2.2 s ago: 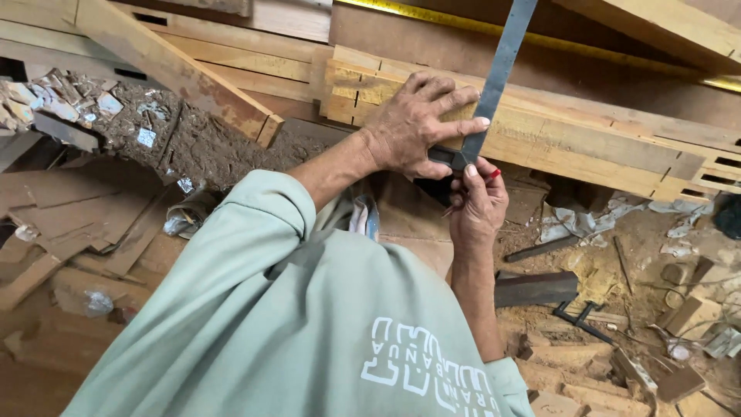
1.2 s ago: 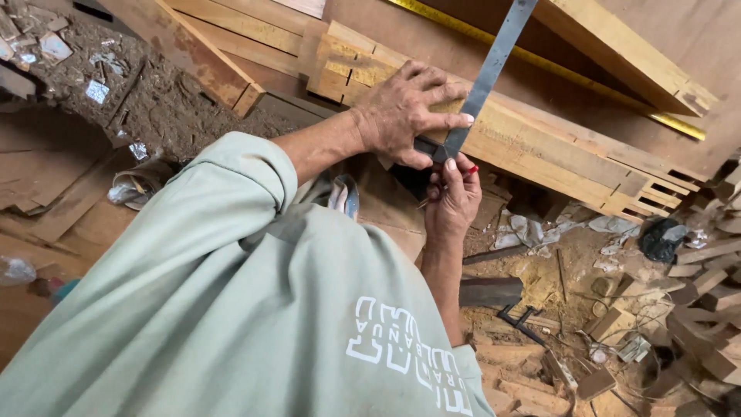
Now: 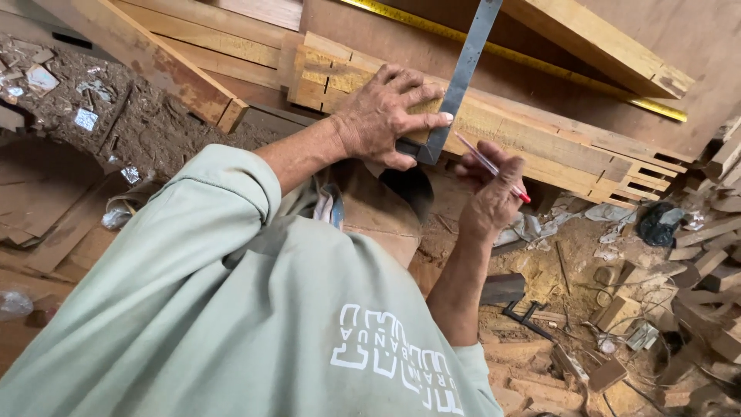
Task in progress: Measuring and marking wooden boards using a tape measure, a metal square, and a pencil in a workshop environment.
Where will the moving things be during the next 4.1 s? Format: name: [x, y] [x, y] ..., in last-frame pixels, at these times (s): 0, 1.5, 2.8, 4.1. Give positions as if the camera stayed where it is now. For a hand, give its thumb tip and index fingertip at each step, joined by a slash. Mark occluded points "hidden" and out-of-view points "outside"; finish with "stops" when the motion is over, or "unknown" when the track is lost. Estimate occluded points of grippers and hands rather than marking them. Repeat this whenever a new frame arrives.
red-capped pen: [492, 168] [482, 174] [463, 170] [494, 193]
right hand: [517, 164]/[481, 147] [475, 158]/[468, 152] [434, 158]/[438, 153] [513, 176]/[485, 161]

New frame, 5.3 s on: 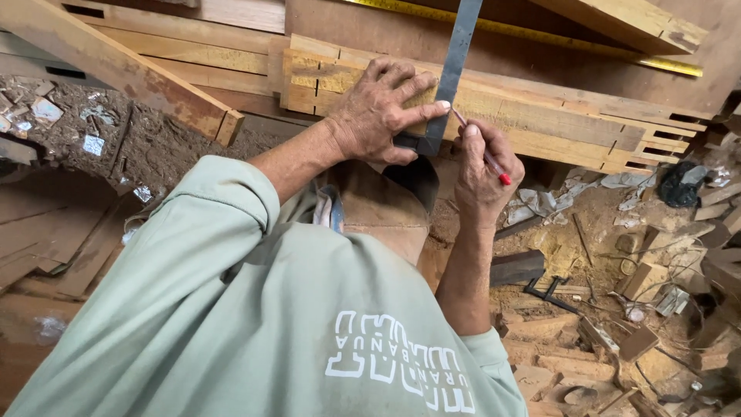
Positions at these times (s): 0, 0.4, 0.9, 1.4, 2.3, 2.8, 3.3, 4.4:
red-capped pen: [480, 147] [478, 147] [473, 166] [472, 171] [484, 132] [480, 134] [478, 152] [479, 185]
right hand: [475, 128]/[467, 124] [474, 130]/[466, 126] [468, 144]/[460, 141] [467, 151]/[460, 148] [478, 110]/[476, 103] [477, 112]/[469, 109] [474, 129]/[464, 126] [469, 164]/[452, 164]

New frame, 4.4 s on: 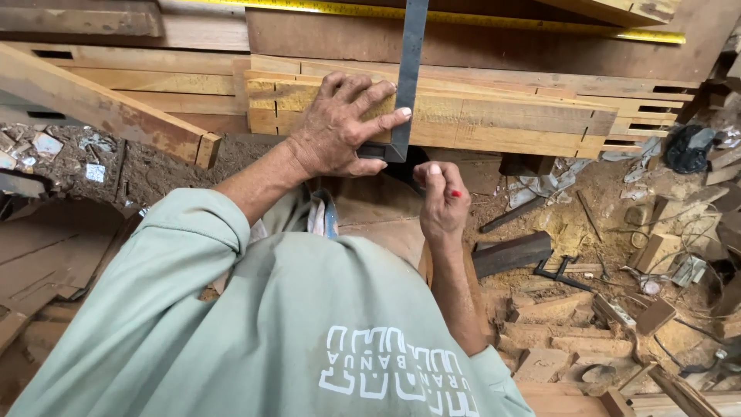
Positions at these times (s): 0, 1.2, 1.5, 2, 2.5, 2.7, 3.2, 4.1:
metal try square: [409, 74] [452, 83] [451, 86] [451, 86] [452, 86] [453, 85] [457, 82] [457, 76]
red-capped pen: [447, 189] [473, 171] [474, 170] [475, 169] [475, 170] [475, 170] [476, 169] [497, 143]
left hand: [381, 167]/[406, 113] [423, 170]/[448, 114] stops
right hand: [433, 169]/[418, 170] [446, 157]/[444, 153] [445, 156]/[444, 152] [445, 156]/[444, 152] [446, 157]/[445, 153] [446, 157]/[444, 152] [451, 156]/[449, 154] [493, 134]/[490, 120]

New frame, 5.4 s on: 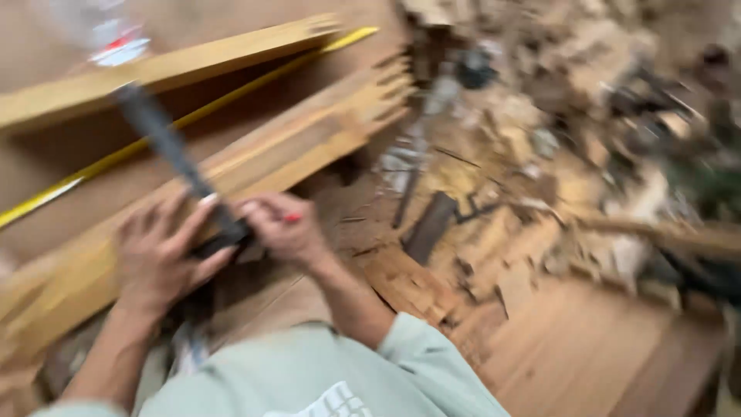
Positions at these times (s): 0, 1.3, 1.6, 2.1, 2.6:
metal try square: [183, 168] [457, 24] outside outside outside
red-capped pen: [280, 215] [458, 76] [411, 10] outside [395, 73]
left hand: [231, 250]/[212, 204] [225, 237]/[175, 183] [227, 232]/[172, 189] [235, 231]/[177, 188] [227, 234]/[160, 184]
right hand: [249, 211]/[244, 207] [437, 72]/[440, 77] [387, 11]/[392, 11] [376, 10]/[377, 3] [392, 95]/[395, 83]

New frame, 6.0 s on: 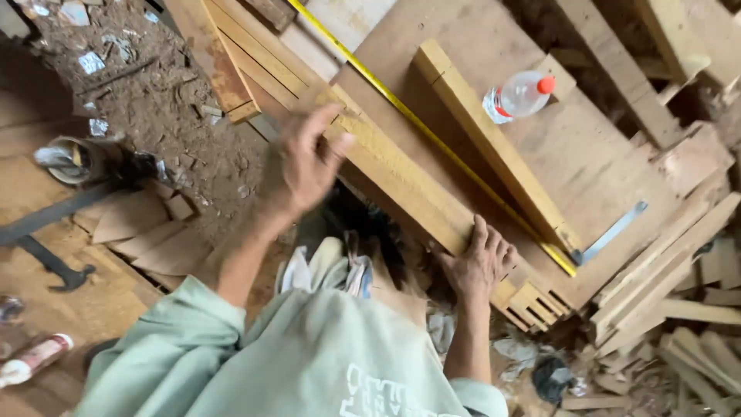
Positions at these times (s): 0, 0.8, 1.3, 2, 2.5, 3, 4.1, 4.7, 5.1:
thick wooden board with marked ends: [408, 185] [423, 186] [435, 183] [442, 167] [441, 139] [448, 173] [412, 184] [423, 176] [418, 180]
left hand: [346, 141]/[340, 112] [345, 89]/[342, 102] [303, 80]/[307, 106] [297, 276]/[299, 291] [297, 222]/[300, 222] [286, 207]/[289, 207] [355, 84]/[330, 108] [342, 94]/[338, 82] [338, 71]/[332, 76]
right hand: [433, 250]/[479, 217] [531, 279]/[517, 284] [510, 269]/[520, 275] [446, 253]/[483, 229] [404, 207]/[413, 187] [525, 323]/[548, 316] [532, 257]/[515, 288] [519, 257]/[524, 250] [504, 274]/[529, 260]

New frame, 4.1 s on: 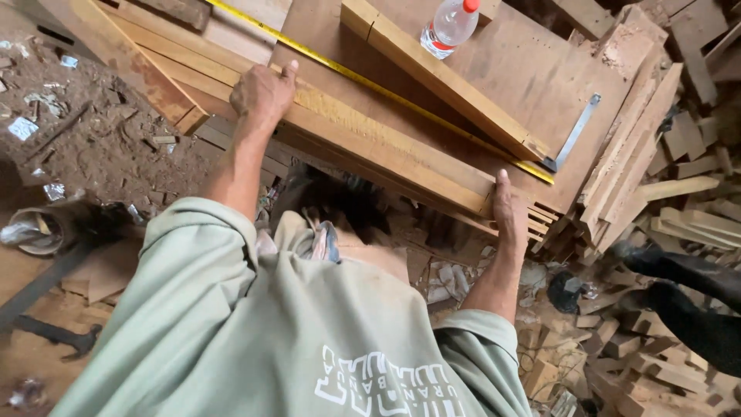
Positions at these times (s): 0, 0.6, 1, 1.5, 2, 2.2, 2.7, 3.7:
left hand: [292, 61]/[276, 92] [282, 73]/[275, 64] [271, 50]/[266, 58] [279, 65]/[272, 57] [274, 74]/[266, 68] [265, 88]/[257, 79] [259, 83]/[252, 78] [263, 78]/[255, 86]
right hand: [507, 171]/[501, 205] [496, 176]/[499, 170] [488, 197]/[506, 177] [495, 187]/[493, 193] [494, 192]/[498, 191] [492, 200]/[503, 194] [493, 202]/[503, 199] [496, 200]/[501, 200]

